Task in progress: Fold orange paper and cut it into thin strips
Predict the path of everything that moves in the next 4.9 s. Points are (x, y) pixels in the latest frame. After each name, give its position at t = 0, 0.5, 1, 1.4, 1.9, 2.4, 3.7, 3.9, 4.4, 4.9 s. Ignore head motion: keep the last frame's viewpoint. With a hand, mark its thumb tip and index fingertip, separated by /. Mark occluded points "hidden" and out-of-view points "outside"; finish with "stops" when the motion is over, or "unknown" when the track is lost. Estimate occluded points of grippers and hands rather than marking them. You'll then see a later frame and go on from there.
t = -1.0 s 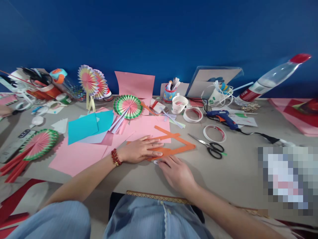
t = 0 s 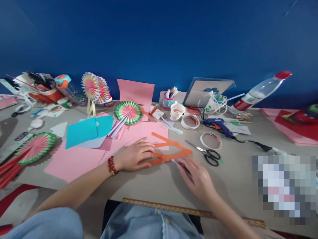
small craft knife: (181, 165) (181, 163) (186, 159) (190, 160) (191, 159) (185, 162) (205, 158) (199, 156) (191, 157) (186, 163)
folded orange paper: (166, 158) (163, 158) (163, 157) (164, 158) (165, 158) (164, 159) (148, 170) (132, 168) (150, 153) (142, 161)
left hand: (152, 165)/(155, 158) (150, 163)/(149, 162) (147, 160)/(146, 163) (146, 159)/(145, 160) (147, 160)/(146, 159) (147, 160)/(146, 160) (148, 147)/(153, 149) (155, 155)/(149, 149) (148, 150)/(149, 153) (157, 166)/(159, 160)
right hand: (181, 166)/(175, 161) (187, 163)/(179, 157) (190, 160)/(183, 155) (193, 160)/(185, 157) (194, 159)/(186, 155) (188, 162)/(183, 157) (199, 155)/(198, 156) (194, 155)/(194, 156) (188, 158)/(188, 157) (183, 162)/(179, 159)

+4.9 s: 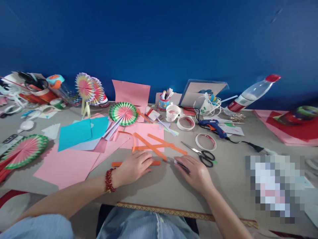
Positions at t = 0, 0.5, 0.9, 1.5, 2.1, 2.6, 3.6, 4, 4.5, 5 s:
small craft knife: (180, 165) (168, 164) (167, 167) (166, 167) (166, 167) (169, 167) (167, 166) stops
left hand: (151, 168)/(154, 162) (150, 165)/(153, 164) (151, 165)/(153, 164) (151, 165)/(154, 162) (154, 184)/(161, 160) (154, 190)/(161, 160) (156, 188)/(162, 160) (156, 189)/(162, 159) (156, 187)/(162, 157) (156, 183)/(160, 154)
right hand: (178, 164)/(174, 160) (173, 168)/(168, 164) (172, 170)/(167, 166) (171, 168)/(167, 166) (169, 168)/(165, 163) (178, 170)/(173, 167) (178, 169)/(171, 167) (176, 169)/(170, 168) (180, 170)/(174, 168) (178, 169)/(172, 166)

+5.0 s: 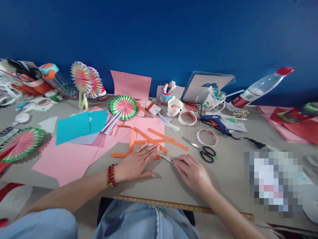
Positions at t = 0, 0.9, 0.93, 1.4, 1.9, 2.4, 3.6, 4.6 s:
small craft knife: (169, 159) (165, 161) (165, 161) (162, 161) (163, 164) (162, 162) (162, 157) (163, 156)
folded orange paper: (136, 156) (137, 156) (137, 156) (136, 156) (137, 156) (136, 155) (141, 153) (146, 152)
left hand: (157, 178)/(161, 149) (147, 189)/(157, 157) (146, 188)/(156, 157) (147, 187)/(156, 156) (147, 187)/(157, 157) (145, 182)/(154, 155) (151, 184)/(159, 152) (148, 176)/(157, 152)
right hand: (178, 165)/(172, 161) (172, 164)/(166, 162) (172, 164)/(166, 162) (171, 165)/(166, 163) (170, 166)/(164, 164) (170, 165)/(164, 163) (169, 161)/(164, 158) (170, 159)/(166, 160)

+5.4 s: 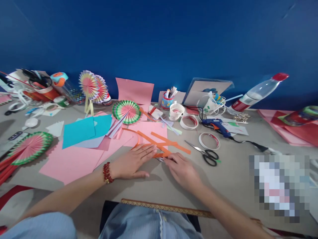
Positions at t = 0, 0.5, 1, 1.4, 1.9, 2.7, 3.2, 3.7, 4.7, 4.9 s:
right hand: (170, 162)/(164, 162) (168, 163)/(164, 164) (168, 162)/(162, 161) (168, 163)/(164, 164) (165, 163)/(161, 166) (170, 160)/(165, 160) (169, 159)/(165, 160) (169, 161)/(165, 162) (165, 163)/(161, 165) (163, 163)/(160, 164)

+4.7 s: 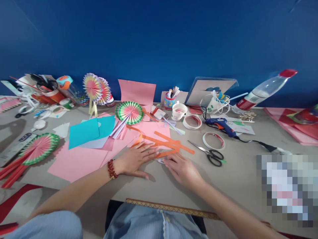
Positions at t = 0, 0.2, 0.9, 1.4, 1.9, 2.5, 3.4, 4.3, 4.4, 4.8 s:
small craft knife: (161, 161) (159, 160) (156, 161) (156, 162) (153, 162) (150, 162) (149, 163) (188, 156) stops
left hand: (149, 180)/(160, 154) (149, 181)/(160, 153) (146, 160)/(155, 149) (143, 161)/(155, 154) (143, 161)/(155, 154) (143, 160)/(154, 154) (139, 161)/(151, 156) (140, 166)/(150, 155) stops
right hand: (168, 164)/(164, 165) (166, 164)/(163, 165) (165, 163)/(158, 164) (163, 163)/(160, 166) (160, 164)/(156, 165) (157, 165)/(153, 165) (157, 166)/(153, 167) (195, 160)/(189, 156) stops

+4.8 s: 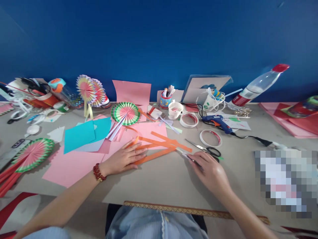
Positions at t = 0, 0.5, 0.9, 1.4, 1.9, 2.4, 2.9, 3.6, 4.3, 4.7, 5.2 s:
small craft knife: (186, 156) (181, 156) (165, 156) (177, 155) (158, 160) (147, 164) (145, 165) (144, 166) (141, 166) stops
left hand: (138, 167)/(147, 155) (138, 167)/(148, 155) (138, 163)/(148, 154) (138, 165)/(148, 156) (138, 162)/(149, 155) (138, 161)/(147, 153) (133, 163)/(145, 161) stops
right hand: (193, 160)/(187, 157) (186, 158)/(180, 155) (172, 158)/(167, 157) (184, 160)/(178, 156) (165, 162)/(160, 161) (154, 166)/(150, 166) (154, 167)/(149, 168) (151, 167)/(147, 167) (148, 168)/(143, 168) (148, 168)/(144, 168) (150, 170)/(145, 170)

